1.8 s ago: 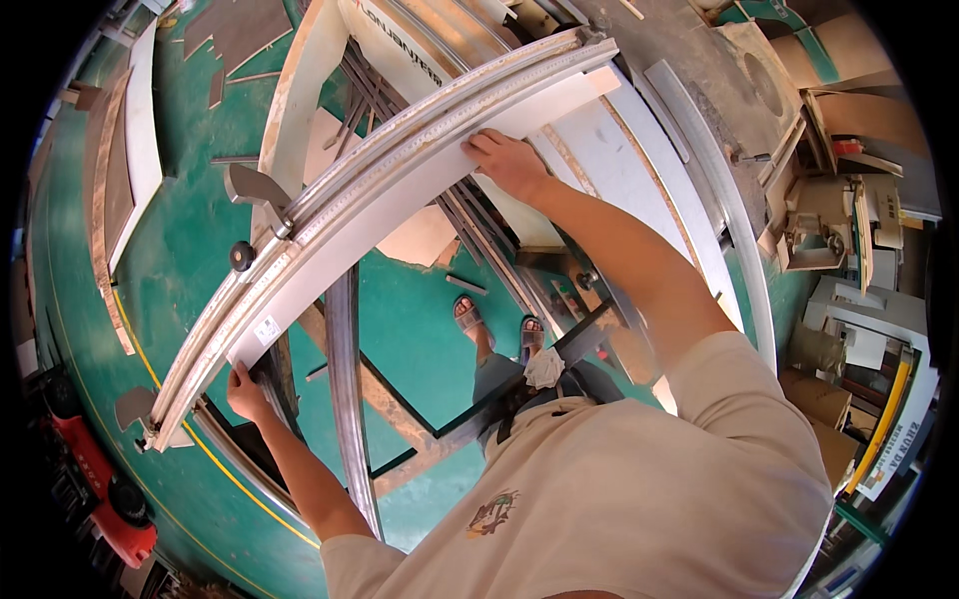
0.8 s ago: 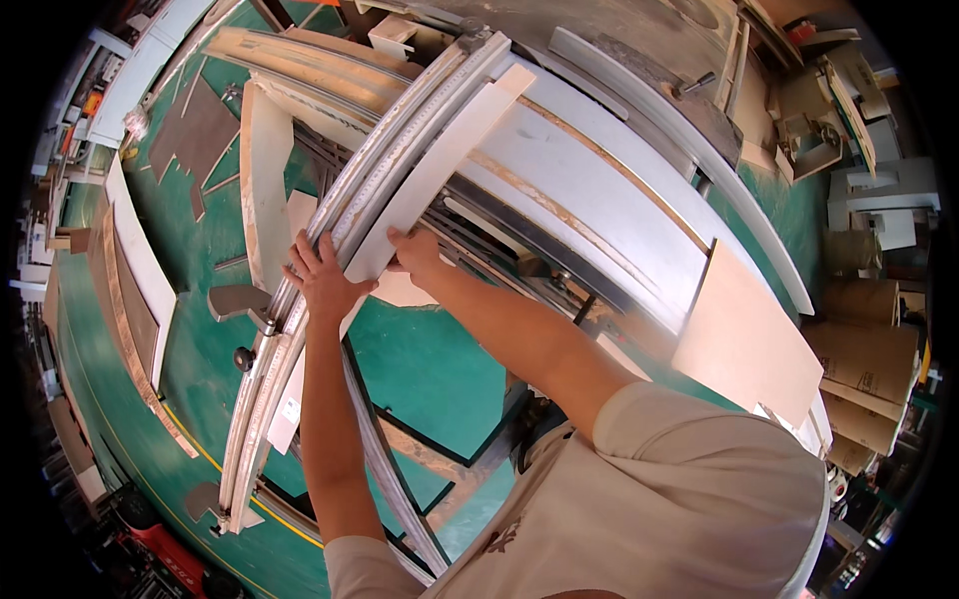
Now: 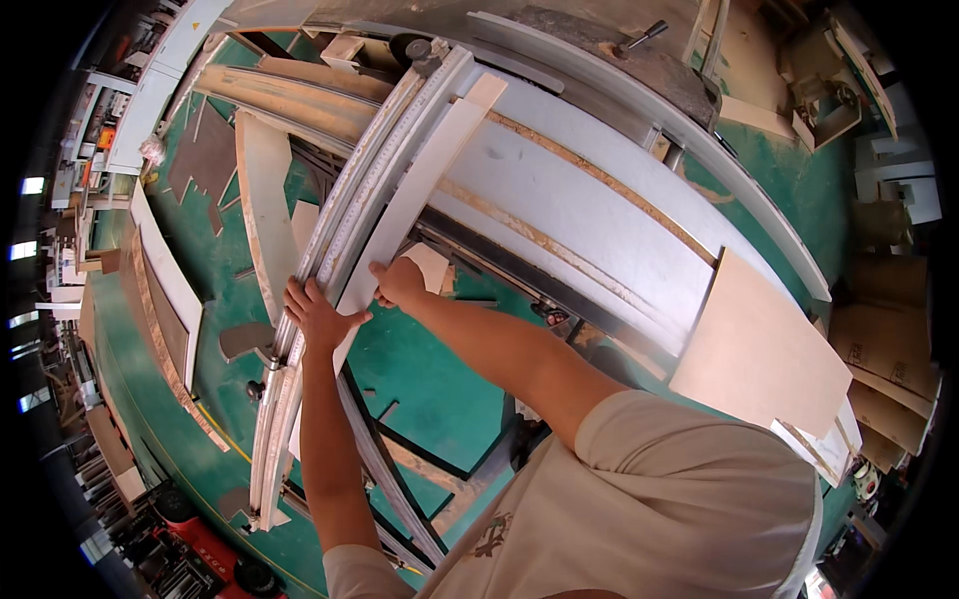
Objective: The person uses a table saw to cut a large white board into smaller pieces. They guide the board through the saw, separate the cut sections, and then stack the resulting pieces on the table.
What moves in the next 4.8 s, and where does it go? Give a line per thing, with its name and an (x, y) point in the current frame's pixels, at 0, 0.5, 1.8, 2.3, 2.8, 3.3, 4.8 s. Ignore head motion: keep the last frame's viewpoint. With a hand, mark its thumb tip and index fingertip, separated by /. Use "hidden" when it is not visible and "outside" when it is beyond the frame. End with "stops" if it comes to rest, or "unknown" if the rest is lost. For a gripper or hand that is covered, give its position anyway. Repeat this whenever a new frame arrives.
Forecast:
long white board strip: (364, 279) (369, 267) (378, 250) (374, 251) (371, 254) (370, 267) (369, 291)
saw sliding table with aluminium crosscut fence: (337, 244) (341, 240) (349, 231) (344, 231) (339, 234) (339, 249) (340, 269)
left hand: (365, 315)/(309, 278) (363, 317)/(313, 280) (364, 315)/(313, 277) (362, 310)/(311, 275) (360, 306)/(309, 272) (362, 321)/(314, 276) (308, 429)/(300, 436)
right hand: (369, 263)/(377, 287) (383, 227)/(397, 248) (411, 186)/(416, 204) (409, 181)/(414, 200) (409, 175)/(415, 193) (382, 235)/(388, 242) (392, 235)/(397, 248)

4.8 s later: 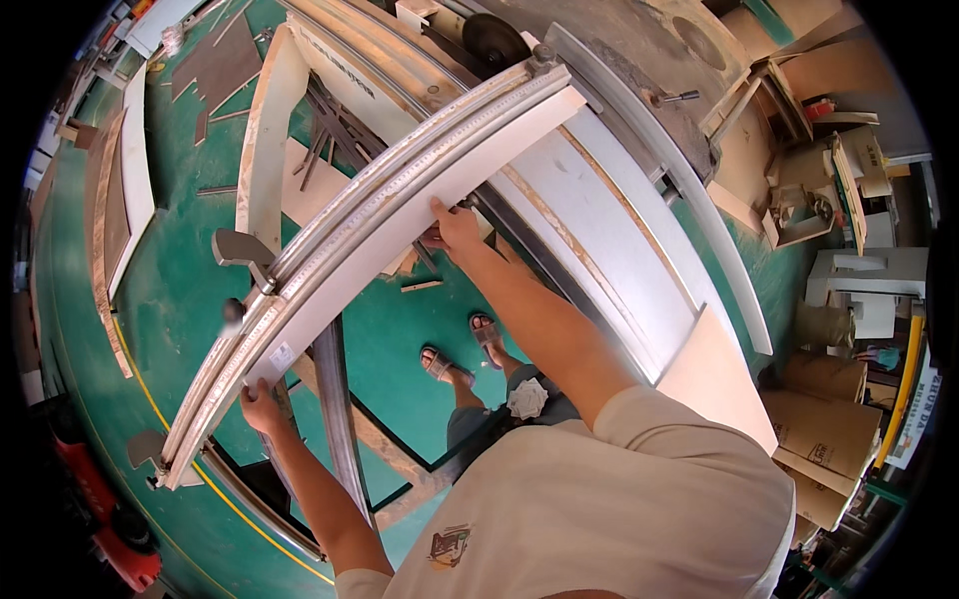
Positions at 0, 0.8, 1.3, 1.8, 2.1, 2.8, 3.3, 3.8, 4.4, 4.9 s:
long white board strip: (382, 247) (380, 244) (385, 238) (385, 241) (390, 234) (397, 228) (396, 225) (394, 225) (395, 226) (389, 233)
saw sliding table with aluminium crosscut fence: (352, 220) (352, 220) (352, 220) (352, 220) (357, 210) (367, 202) (364, 192) (361, 191) (363, 192) (336, 240)
left hand: (259, 378)/(245, 385) (257, 375)/(242, 383) (262, 369)/(247, 378) (262, 371)/(248, 377) (340, 298)/(308, 270) (373, 272)/(342, 211) (369, 265)/(340, 206) (368, 264)/(339, 204) (370, 269)/(339, 206) (378, 258)/(349, 209)
right hand: (433, 198)/(428, 214) (429, 195)/(431, 229) (441, 190)/(438, 219) (440, 187)/(437, 213) (438, 187)/(438, 211) (438, 186)/(437, 212) (437, 181)/(435, 202) (437, 179)/(433, 197) (436, 184)/(436, 209) (442, 179)/(447, 201)

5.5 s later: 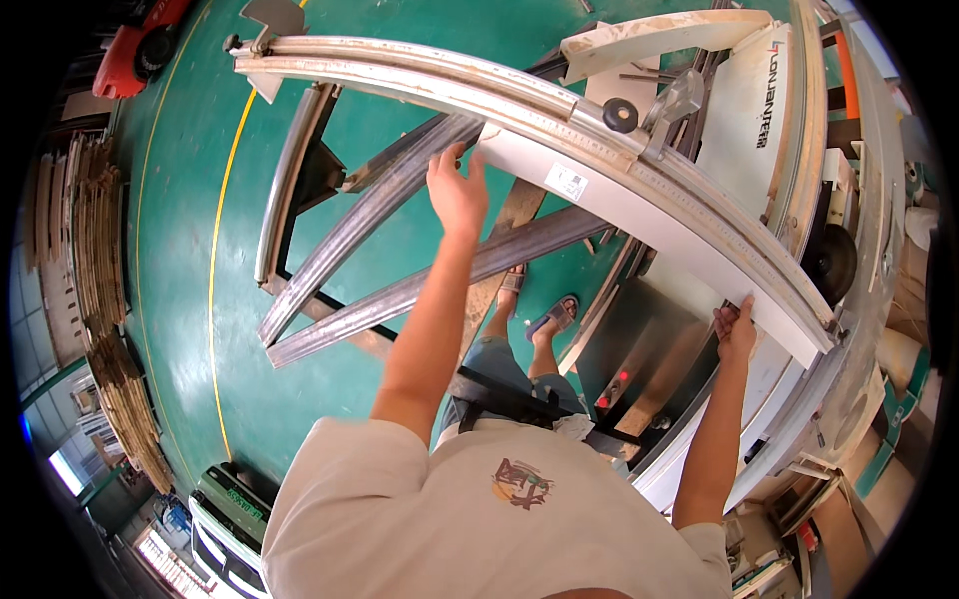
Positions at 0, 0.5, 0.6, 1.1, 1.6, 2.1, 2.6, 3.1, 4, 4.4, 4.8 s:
long white board strip: (664, 232) (658, 232) (666, 233) (673, 227) (680, 230) (700, 242) (706, 233) (706, 232) (742, 280) (747, 279) (749, 274)
saw sliding table with aluminium crosscut fence: (659, 177) (659, 177) (659, 177) (692, 189) (702, 198) (724, 209) (730, 202) (730, 201) (757, 238) (762, 239) (766, 235)
left hand: (477, 155)/(465, 145) (447, 155)/(443, 150) (442, 151)/(439, 147) (425, 122)/(422, 122) (434, 121)/(427, 119) (432, 114)/(427, 110) (419, 108)/(423, 106) (425, 116)/(426, 116) (713, 275)/(768, 267) (709, 266)/(763, 258) (709, 255)/(763, 250)
right hand: (750, 297)/(727, 308) (738, 285)/(722, 305) (733, 278)/(713, 292) (727, 269)/(699, 277) (729, 274)/(704, 282) (751, 310)/(764, 324) (755, 308)/(764, 318) (754, 303)/(764, 312) (752, 297)/(758, 309) (756, 301)/(764, 314) (757, 293)/(763, 307)

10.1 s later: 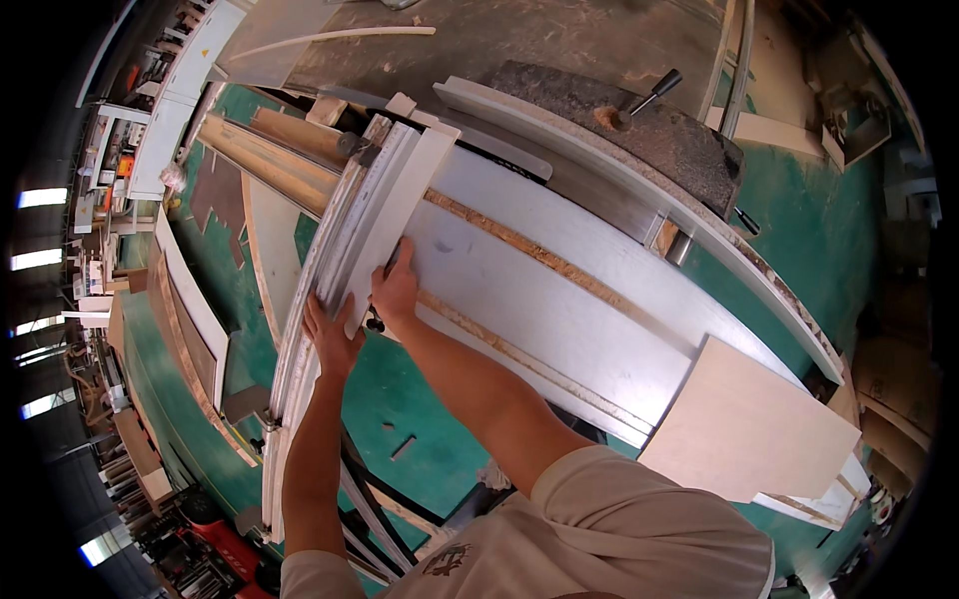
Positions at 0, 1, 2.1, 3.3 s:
long white board strip: (360, 285) (359, 287) (368, 289) (361, 341)
saw sliding table with aluminium crosscut fence: (327, 270) (326, 274) (334, 273) (328, 325)
left hand: (358, 330)/(350, 296) (358, 333)/(350, 298) (365, 335)/(356, 298) (362, 382)/(345, 353)
right hand: (382, 266)/(407, 237) (379, 270)/(403, 241) (387, 269)/(410, 238) (395, 302)/(421, 261)

